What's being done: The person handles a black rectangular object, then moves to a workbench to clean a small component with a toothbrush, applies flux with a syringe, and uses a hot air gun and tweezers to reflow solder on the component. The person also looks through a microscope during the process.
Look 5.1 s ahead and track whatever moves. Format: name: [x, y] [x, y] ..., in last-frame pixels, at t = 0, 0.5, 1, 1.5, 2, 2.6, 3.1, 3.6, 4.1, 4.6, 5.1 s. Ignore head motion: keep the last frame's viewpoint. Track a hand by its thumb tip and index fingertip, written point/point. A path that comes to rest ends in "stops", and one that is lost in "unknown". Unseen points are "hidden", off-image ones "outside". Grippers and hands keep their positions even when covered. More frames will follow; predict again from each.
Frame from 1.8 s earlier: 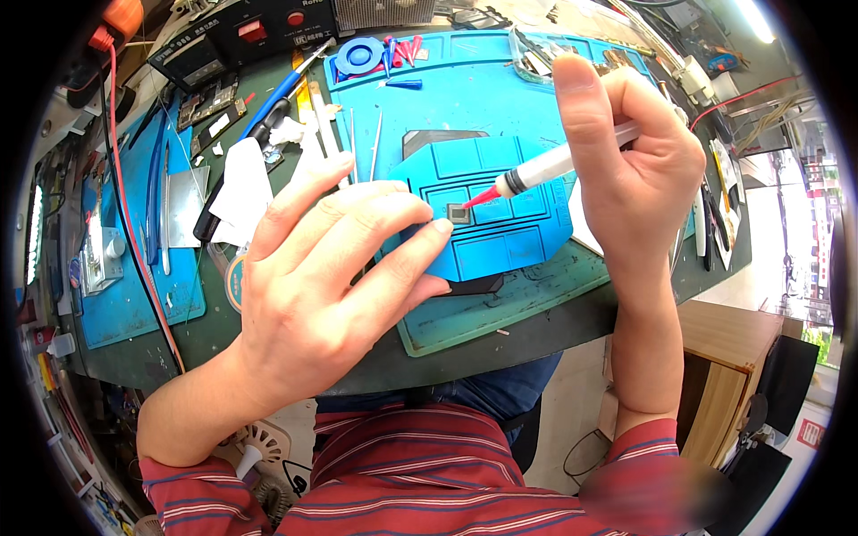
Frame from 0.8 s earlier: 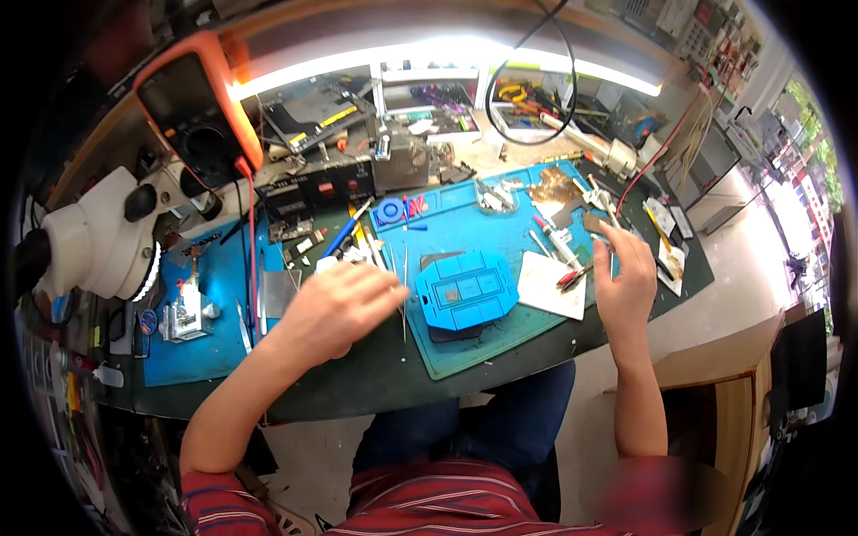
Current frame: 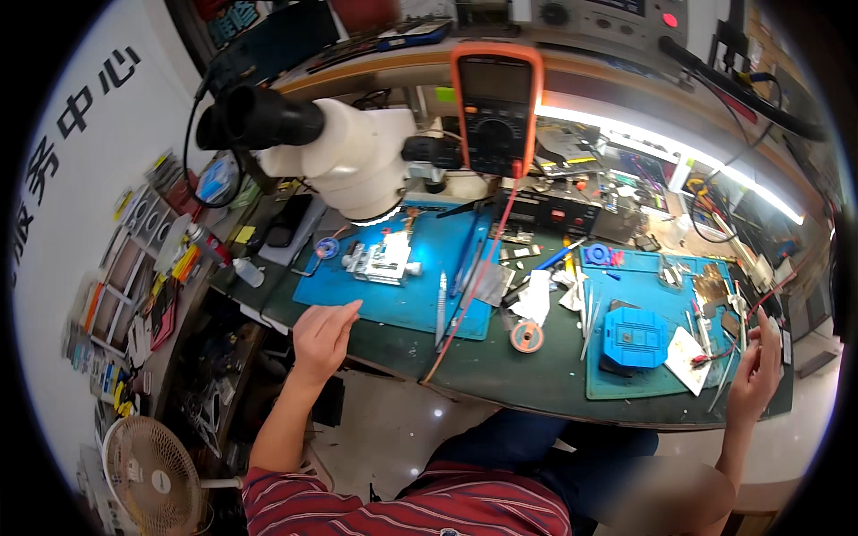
long metal tweezers: [721, 379] [721, 379] [725, 379] [642, 381] [530, 291] [546, 288] [552, 306] [547, 314] [550, 315] [548, 313] [643, 72]
black hot air gun: hidden hidden [765, 52] [765, 52] [738, 17] [796, 153] [780, 381] [761, 368] [762, 365] [760, 361] [769, 357]
left hand: [355, 315]/[360, 303] [303, 283]/[310, 277] [457, 378]/[449, 357] [617, 380]/[644, 348] [568, 315]/[573, 296] [585, 318]/[596, 302] [595, 335]/[602, 320] [591, 340]/[601, 325] [597, 342]/[603, 325] [595, 338]/[603, 314] [626, 28]/[666, 4]
right hand: [759, 347]/[764, 310] [762, 344]/[764, 318] [716, 403]/[729, 384] [673, 435]/[680, 392] [720, 16]/[739, 33] unknown

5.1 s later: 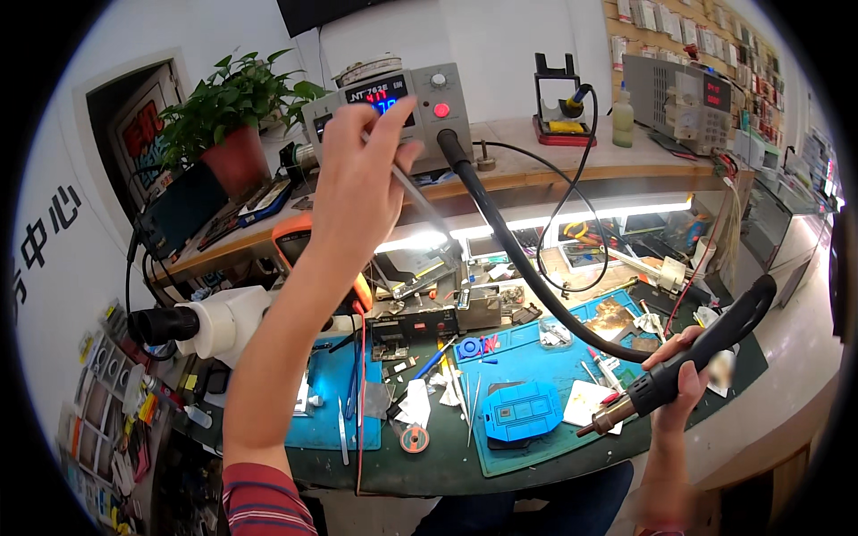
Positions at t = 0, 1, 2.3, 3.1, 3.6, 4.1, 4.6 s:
long metal tweezers: [413, 192] [398, 373] [432, 414] [437, 415] [442, 425] [447, 426] [449, 427]
black hot air gun: [677, 371] [686, 378] [604, 347] [600, 347] [579, 360] [571, 362] [553, 354]
left hand: [394, 152]/[415, 107] [437, 336]/[432, 334] [477, 427]/[483, 405] [482, 431]/[487, 409] [484, 433]/[487, 412] stops
right hand: [686, 364]/[680, 334] [690, 369]/[684, 338] [603, 360]/[623, 316] [602, 353]/[625, 309] [562, 399]/[591, 325] [552, 400]/[565, 340] [540, 380]/[554, 338]

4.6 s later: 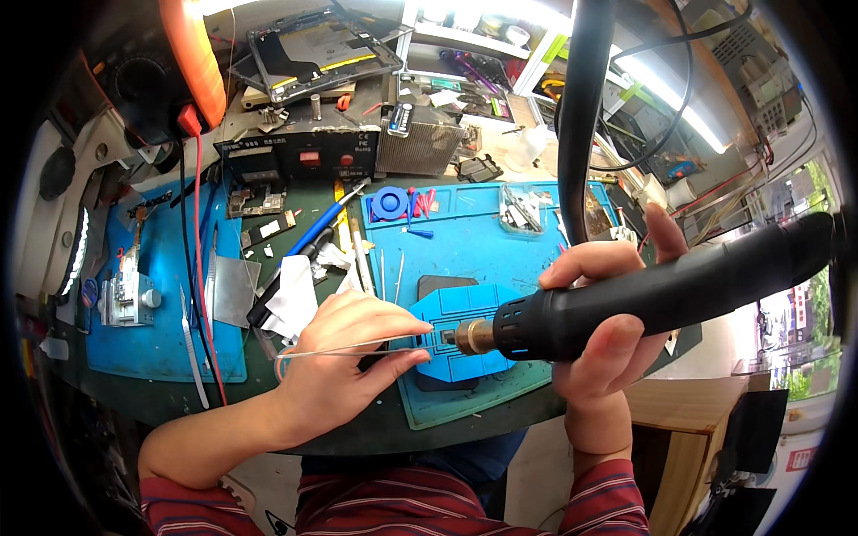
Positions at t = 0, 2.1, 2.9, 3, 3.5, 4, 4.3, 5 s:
black hot air gun: [635, 303] [632, 327] [628, 332] [622, 332] [621, 311] [618, 295] [617, 298] [608, 327]
right hand: [577, 334]/[583, 241] [596, 355]/[642, 232] [615, 362]/[653, 235] [618, 361]/[651, 229] [593, 319]/[630, 221] [586, 325]/[599, 235] [574, 321]/[613, 228] [541, 376]/[616, 226]

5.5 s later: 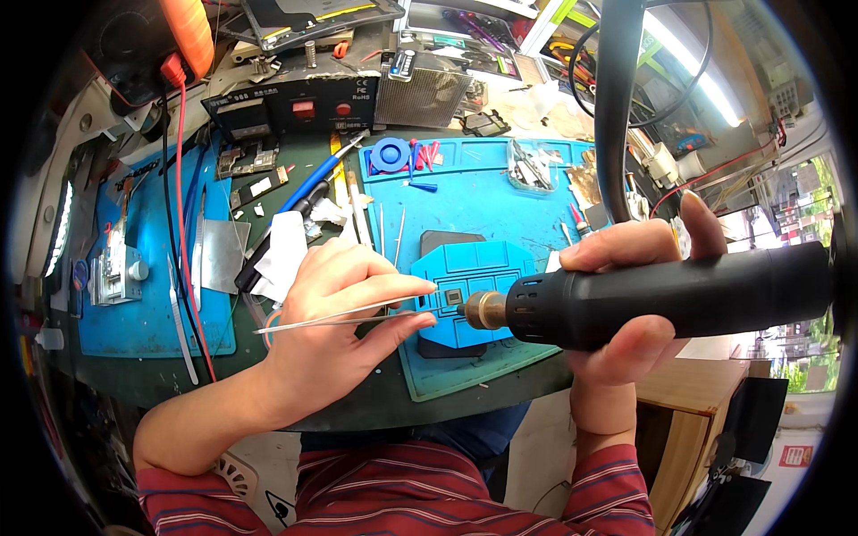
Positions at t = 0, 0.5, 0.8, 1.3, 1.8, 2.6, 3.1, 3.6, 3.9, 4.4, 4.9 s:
black hot air gun: [643, 300] [644, 291] [642, 290] [646, 279] [650, 277] [651, 265] [650, 270] [647, 276] stops
right hand: [574, 361]/[656, 183] [610, 350]/[670, 167] [616, 371]/[682, 168] [622, 329]/[662, 181] [581, 301]/[655, 184] [584, 280]/[647, 172] [601, 312]/[652, 180] [586, 303]/[650, 170] [567, 308]/[652, 178] [543, 296]/[636, 174] [551, 304]/[635, 184]

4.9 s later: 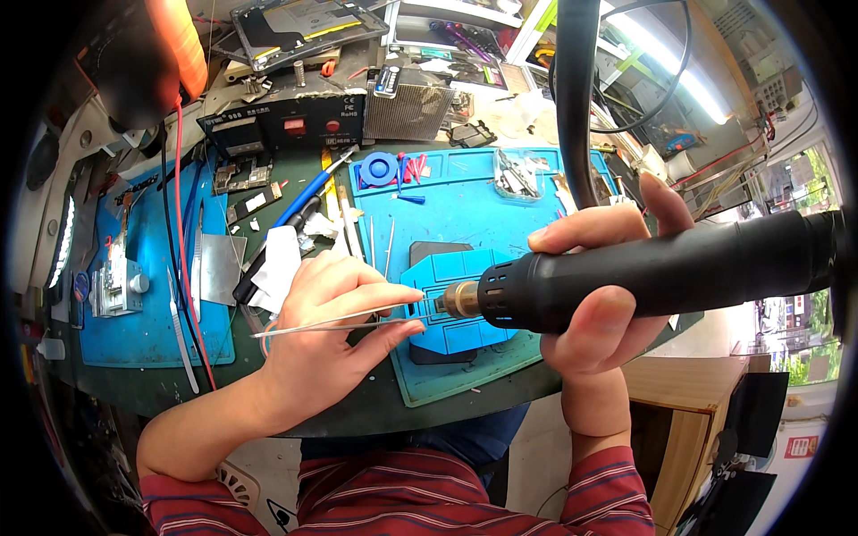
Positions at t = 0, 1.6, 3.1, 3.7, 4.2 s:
black hot air gun: [622, 279] [629, 264] stops
right hand: [529, 308]/[607, 187] [540, 279]/[582, 217] [536, 282]/[572, 221] [534, 279]/[559, 229] [531, 278]/[563, 228]

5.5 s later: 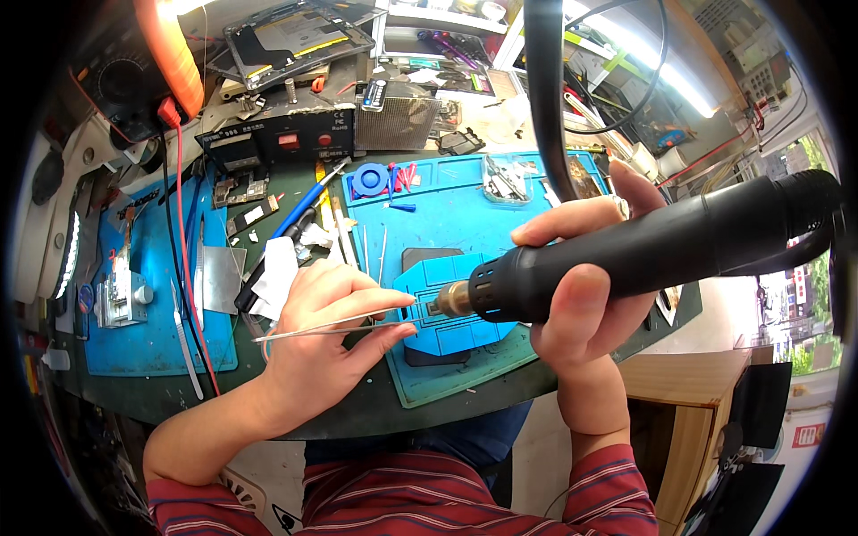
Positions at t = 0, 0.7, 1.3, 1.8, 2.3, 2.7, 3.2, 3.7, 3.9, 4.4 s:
black hot air gun: [617, 259] [614, 268] [621, 268] [619, 268] [620, 268] [613, 265] [608, 265] [613, 261] [616, 263] [699, 244]
right hand: [515, 278]/[540, 234] [517, 288]/[552, 228] [521, 300]/[545, 250] [517, 286]/[548, 242] [517, 283]/[543, 249] [517, 278]/[542, 241] [511, 275]/[537, 235] [512, 276]/[538, 235] [534, 273]/[561, 211] [756, 233]/[726, 183]

